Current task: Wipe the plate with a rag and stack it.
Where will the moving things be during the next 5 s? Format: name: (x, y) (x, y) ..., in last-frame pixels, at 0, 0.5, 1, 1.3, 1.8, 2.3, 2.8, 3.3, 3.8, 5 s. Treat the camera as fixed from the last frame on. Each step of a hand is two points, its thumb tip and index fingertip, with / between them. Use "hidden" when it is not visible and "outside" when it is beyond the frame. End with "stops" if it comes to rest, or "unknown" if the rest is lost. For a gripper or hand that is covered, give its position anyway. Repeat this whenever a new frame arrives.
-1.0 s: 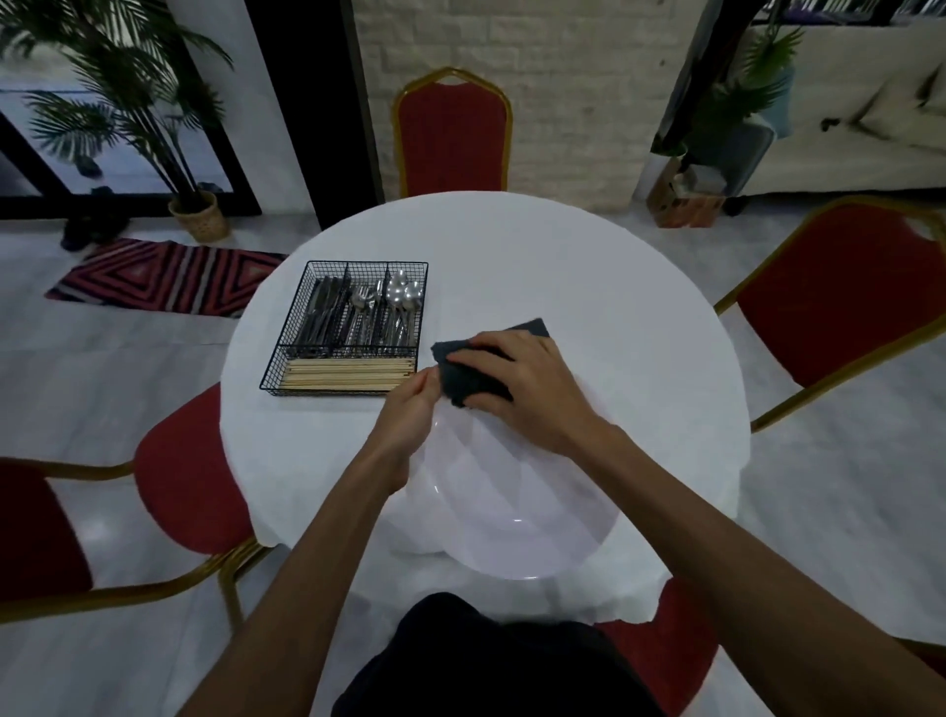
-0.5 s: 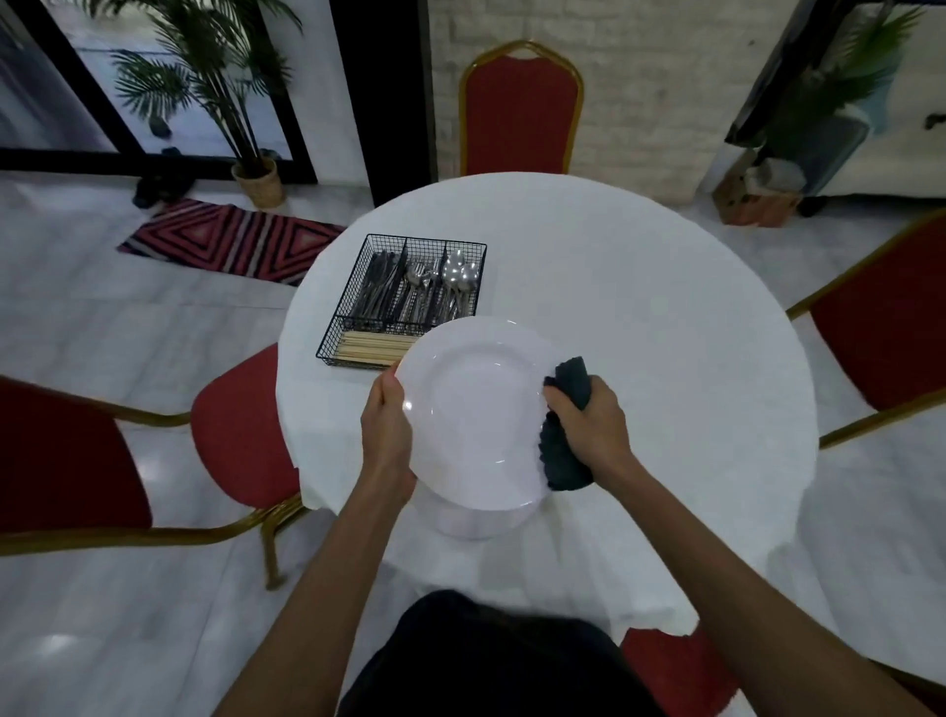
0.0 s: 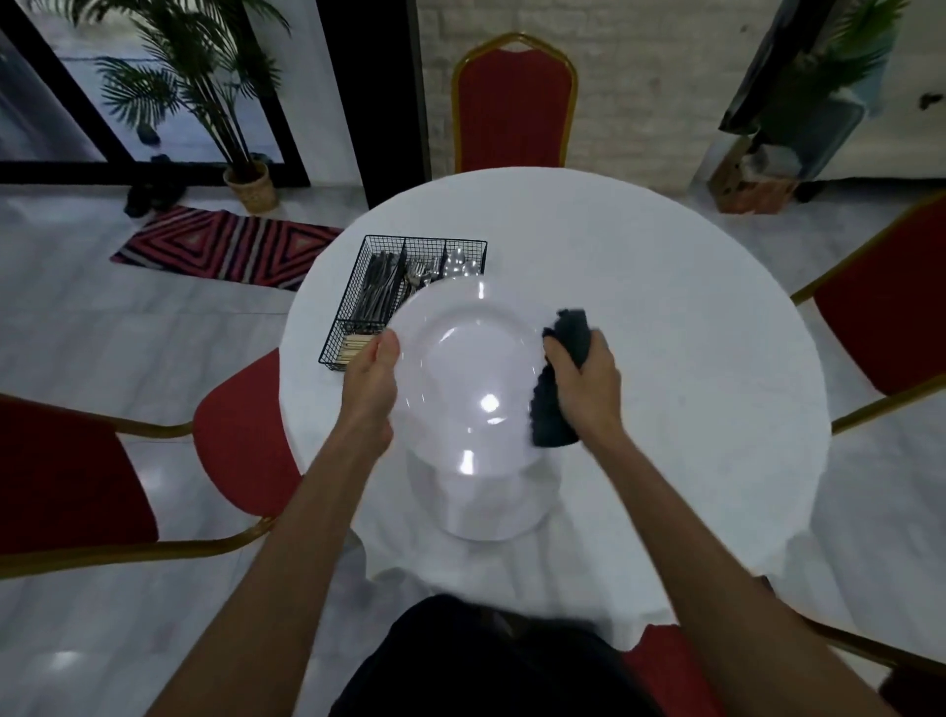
white plate: (473, 375) (491, 468) (480, 439) (481, 460) (483, 467) (484, 462) (484, 462) (484, 462) (497, 469) (366, 438)
dark green rag: (559, 380) (572, 419) (561, 448) (560, 461) (564, 467) (571, 445) (623, 517) (647, 538) (629, 528) (629, 528)
left hand: (393, 330)/(408, 328) (454, 362)/(471, 375) (398, 410)/(418, 436) (400, 432)/(408, 438) (412, 447)/(408, 455) (438, 429)/(424, 421) (605, 491)/(587, 466) (621, 532)/(615, 508) (443, 470)/(421, 455) (294, 478)/(297, 449)
right hand: (548, 340)/(560, 350) (531, 394)/(546, 395) (548, 409)/(562, 424) (545, 425)/(565, 436) (555, 438)/(573, 437) (567, 414)/(578, 413) (632, 458)/(621, 475) (688, 519)/(682, 507) (559, 450)/(567, 442) (436, 437)/(434, 402)

